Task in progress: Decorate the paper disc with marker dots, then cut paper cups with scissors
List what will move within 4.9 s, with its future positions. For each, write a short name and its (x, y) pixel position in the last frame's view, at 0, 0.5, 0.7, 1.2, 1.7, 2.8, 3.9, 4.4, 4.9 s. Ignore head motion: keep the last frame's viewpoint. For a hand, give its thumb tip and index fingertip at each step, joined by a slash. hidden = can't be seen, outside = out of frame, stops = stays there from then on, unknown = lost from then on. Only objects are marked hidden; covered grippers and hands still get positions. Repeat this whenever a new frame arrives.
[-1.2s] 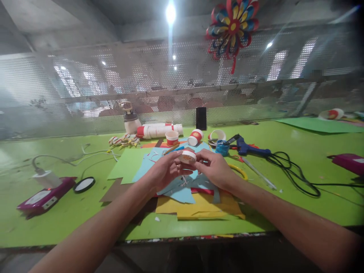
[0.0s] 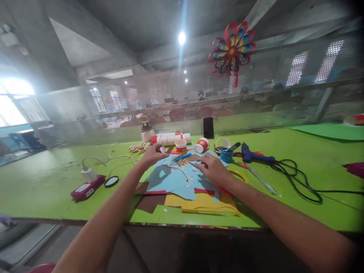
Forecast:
round white paper cup-bottom disc: (163, 150) (126, 162) hidden hidden hidden hidden (128, 169) stops
left hand: (169, 152)/(166, 149) (131, 161)/(129, 159) unknown
right hand: (197, 164)/(195, 162) (197, 165)/(196, 168) (197, 166)/(196, 168) (195, 167)/(195, 170) (194, 168)/(196, 172) (195, 170)/(195, 172) (198, 164)/(198, 160) stops

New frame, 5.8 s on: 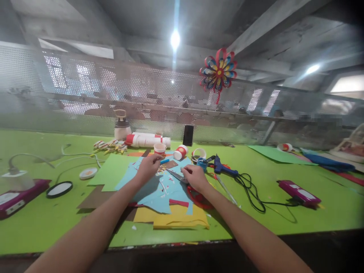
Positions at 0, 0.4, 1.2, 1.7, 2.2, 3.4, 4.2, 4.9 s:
red and white paper cup: (180, 152) (180, 152) (180, 152) (180, 153) (178, 148) (161, 148) (159, 151) (181, 171)
large scissors with red and yellow handles: (191, 187) (191, 187) (191, 187) (191, 187) (191, 187) (192, 185) (197, 172) (199, 164)
left hand: (164, 160)/(162, 158) (154, 154)/(151, 150) (157, 159)/(155, 156) (161, 162)/(159, 163) (161, 161)/(162, 157) (152, 145)/(162, 151) (152, 146)/(155, 147) (178, 164)/(179, 158)
right hand: (179, 170)/(180, 166) (183, 166)/(184, 163) (194, 160)/(195, 157) (178, 143)/(180, 140) (178, 141)/(179, 138) (199, 192)/(188, 179) (196, 178)/(192, 173) (189, 163)/(192, 160)

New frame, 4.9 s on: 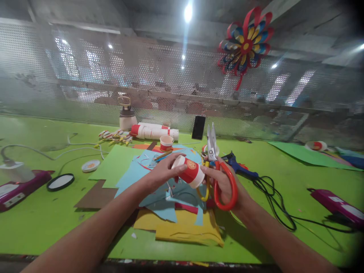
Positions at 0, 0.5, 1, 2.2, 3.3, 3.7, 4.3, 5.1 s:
red and white paper cup: (189, 171) (178, 155) (159, 141) (166, 146) (167, 147) (168, 147) (168, 149) (173, 150)
large scissors with red and yellow handles: (215, 168) (208, 166) (205, 179) (202, 184) stops
left hand: (187, 165)/(188, 156) (178, 154)/(181, 148) (153, 135)/(161, 134) (166, 141)/(170, 139) (166, 142)/(171, 139) (168, 143)/(173, 140) (168, 144)/(175, 142) (173, 148)/(178, 144)
right hand: (201, 164)/(204, 159) (196, 161)/(197, 157) (195, 182)/(197, 180) (192, 181)/(190, 188) (190, 180)/(194, 192) (191, 181)/(191, 189) (191, 181)/(193, 193) (192, 177)/(192, 189)

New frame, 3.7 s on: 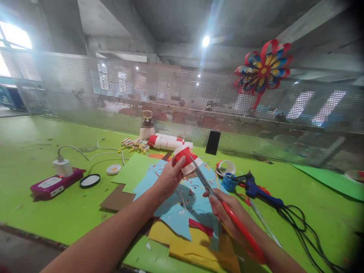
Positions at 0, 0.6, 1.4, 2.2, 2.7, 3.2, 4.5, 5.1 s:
red and white paper cup: (187, 160) (187, 162) (192, 164) (191, 165) (192, 165) (187, 158) (189, 161) (192, 161)
large scissors with red and yellow handles: (221, 202) (221, 203) (221, 202) (220, 205) (220, 205) (223, 199) (231, 195) (223, 197)
left hand: (187, 156)/(190, 153) (187, 157)/(192, 155) (192, 161)/(196, 158) (189, 159)/(196, 160) (184, 154)/(193, 155) (179, 151)/(186, 150) (187, 168)/(186, 152) (187, 171)/(189, 155)
right hand: (208, 197)/(207, 207) (209, 197)/(210, 210) (210, 193)/(208, 206) (206, 200)/(203, 203) (208, 205)/(210, 213) (216, 196)/(216, 212) (219, 196)/(216, 193) (212, 198)/(216, 182)

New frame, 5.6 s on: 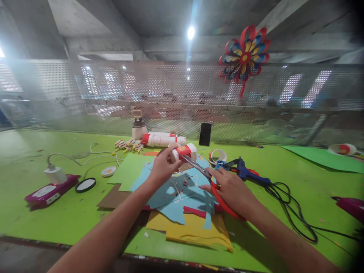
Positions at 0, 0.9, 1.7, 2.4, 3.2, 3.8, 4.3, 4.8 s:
left hand: (182, 161)/(179, 147) (183, 160)/(178, 146) (183, 158)/(180, 145) (181, 156)/(176, 144) (182, 157)/(180, 152) (181, 156)/(179, 151) stops
right hand: (203, 184)/(206, 172) (204, 182)/(205, 173) (203, 184)/(200, 177) (202, 186)/(200, 181) (200, 184)/(199, 175) (200, 185)/(199, 182) stops

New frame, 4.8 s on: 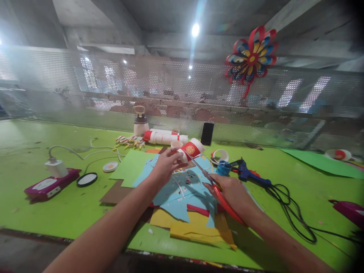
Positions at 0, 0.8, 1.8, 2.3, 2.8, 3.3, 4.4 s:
left hand: (184, 153)/(182, 150) (190, 157)/(186, 156) stops

